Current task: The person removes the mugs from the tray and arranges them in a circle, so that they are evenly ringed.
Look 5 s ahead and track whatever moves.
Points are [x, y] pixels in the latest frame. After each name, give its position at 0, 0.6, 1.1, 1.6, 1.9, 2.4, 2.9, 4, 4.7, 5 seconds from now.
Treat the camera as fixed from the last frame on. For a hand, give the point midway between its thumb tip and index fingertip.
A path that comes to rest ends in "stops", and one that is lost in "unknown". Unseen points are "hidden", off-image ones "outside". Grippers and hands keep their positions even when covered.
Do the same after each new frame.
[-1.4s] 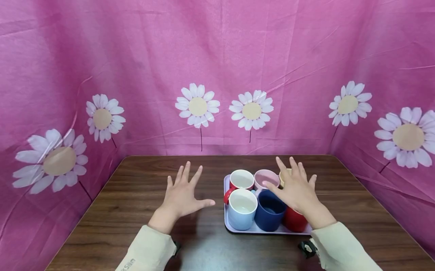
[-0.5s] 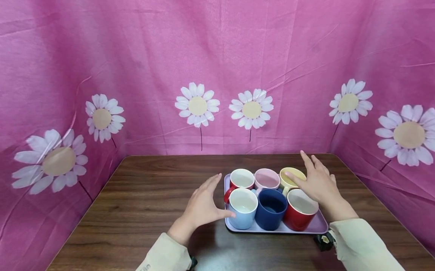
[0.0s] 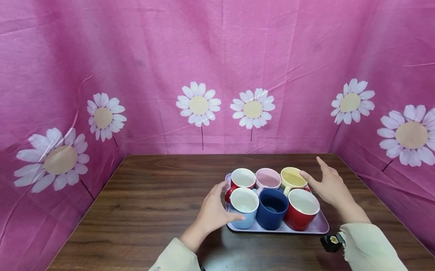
light blue mug: [244, 208] [244, 208] [244, 208] [245, 208] [245, 208] [244, 207] [243, 199] [211, 185] [198, 184] [195, 179]
left hand: [241, 200] [246, 205] [248, 207] [250, 206] [251, 205] [250, 204] [249, 195] [214, 180] [201, 181] [198, 175]
right hand: [318, 166] [329, 181] [329, 194] [327, 204] [325, 208] stops

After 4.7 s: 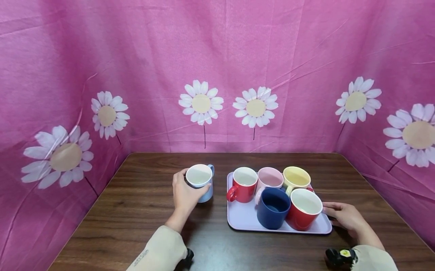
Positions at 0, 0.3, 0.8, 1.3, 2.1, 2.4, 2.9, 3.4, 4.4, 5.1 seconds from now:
light blue mug: [200, 183] [197, 178] [191, 171] stops
left hand: [203, 179] [200, 174] [194, 167] [192, 165] [192, 166] [189, 166] [186, 170] [198, 177] [247, 192] [269, 201]

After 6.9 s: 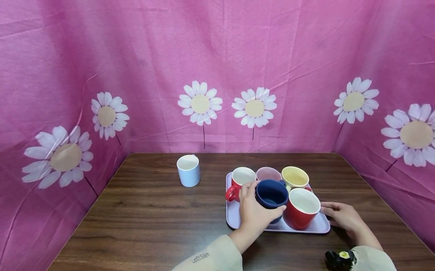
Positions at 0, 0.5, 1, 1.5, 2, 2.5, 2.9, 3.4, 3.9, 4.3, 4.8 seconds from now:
dark blue mug: [271, 201] [266, 197] [246, 191] [219, 191] [197, 196] [177, 199] [166, 195] [163, 186] [163, 180] [165, 179] [167, 178]
left hand: [279, 195] [274, 190] [254, 184] [224, 184] [200, 190] [179, 194] [167, 189] [164, 181] [164, 175] [166, 174] [168, 173]

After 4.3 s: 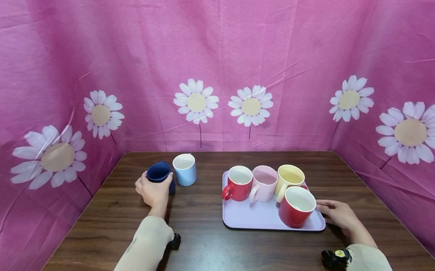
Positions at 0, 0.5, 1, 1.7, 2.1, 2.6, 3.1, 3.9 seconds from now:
left hand: [162, 173] [164, 173] [164, 172] [166, 179] [179, 185] [208, 185] [243, 189] [282, 196]

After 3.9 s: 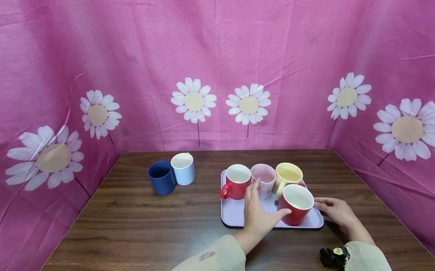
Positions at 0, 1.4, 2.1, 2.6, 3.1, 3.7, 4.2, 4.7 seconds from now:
red mug with white interior: [296, 205] [296, 205] [295, 205] [291, 203] [287, 197] [266, 173] [229, 161] [208, 167]
left hand: [280, 194] [304, 201] [304, 202] [300, 198] [296, 191] [272, 166] [232, 154] [210, 160]

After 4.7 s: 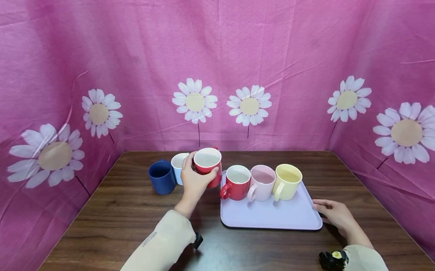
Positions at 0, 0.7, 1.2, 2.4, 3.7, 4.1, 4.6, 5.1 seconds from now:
red mug with white interior: [208, 167] [206, 177] [204, 177] [203, 174] stops
left hand: [211, 160] [209, 171] [207, 171] [206, 170] [217, 180] [226, 186] [231, 193] [232, 192]

